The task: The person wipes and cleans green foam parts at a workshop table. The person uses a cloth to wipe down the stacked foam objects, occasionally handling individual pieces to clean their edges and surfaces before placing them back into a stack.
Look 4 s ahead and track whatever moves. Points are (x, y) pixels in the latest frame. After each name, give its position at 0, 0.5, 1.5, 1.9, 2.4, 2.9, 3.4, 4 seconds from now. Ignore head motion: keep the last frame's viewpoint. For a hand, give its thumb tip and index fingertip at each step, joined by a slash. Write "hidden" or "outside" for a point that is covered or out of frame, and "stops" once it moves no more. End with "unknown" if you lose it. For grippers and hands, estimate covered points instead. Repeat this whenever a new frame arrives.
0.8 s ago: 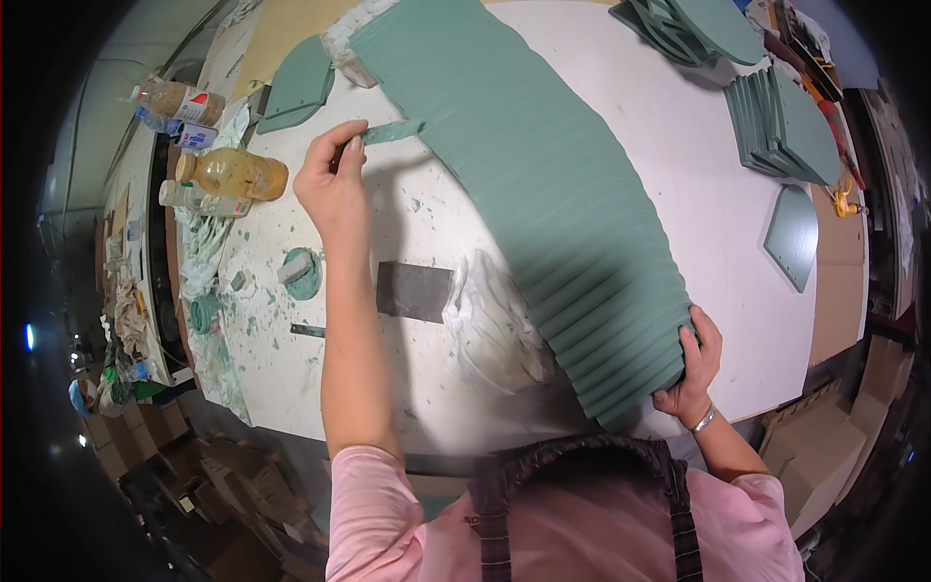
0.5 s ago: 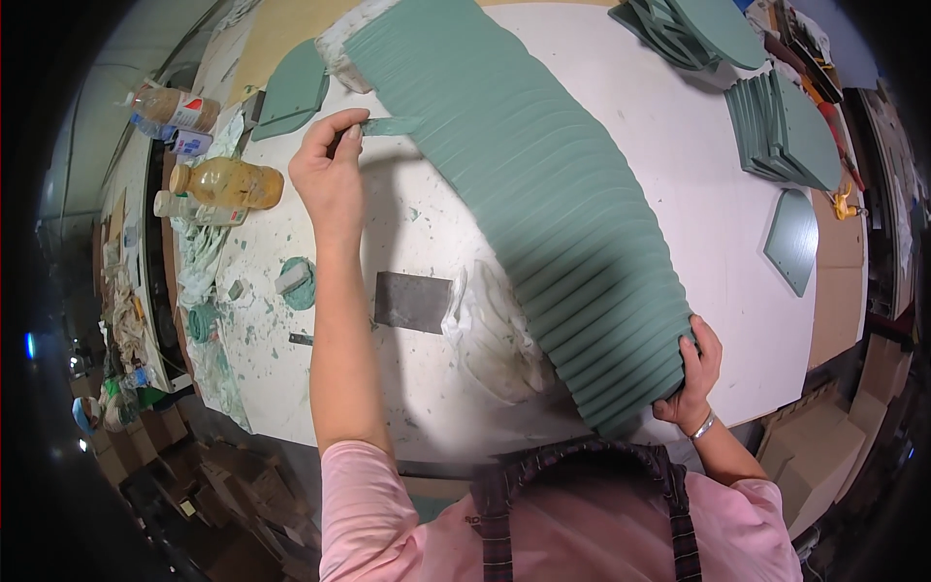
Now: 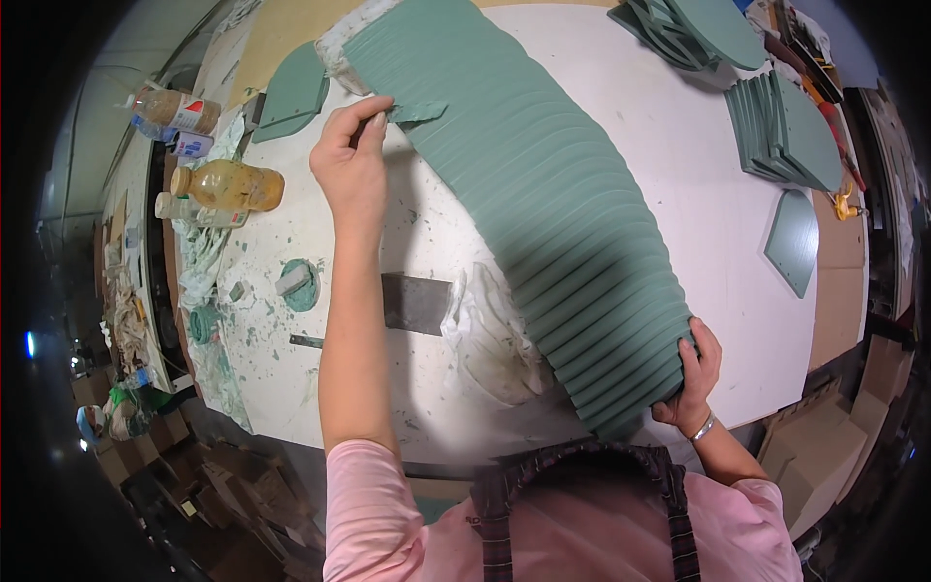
small green-coated scraper blade: (417, 112) (401, 125) (400, 154) (400, 169) (406, 123) (412, 112) (318, 260) (301, 312)
left hand: (378, 117)/(383, 101) (364, 134)/(367, 118) (365, 166)/(368, 151) (365, 177)/(366, 162) (366, 130)/(369, 113) (376, 121)/(380, 104) (304, 282)/(298, 267) (294, 324)/(284, 314)

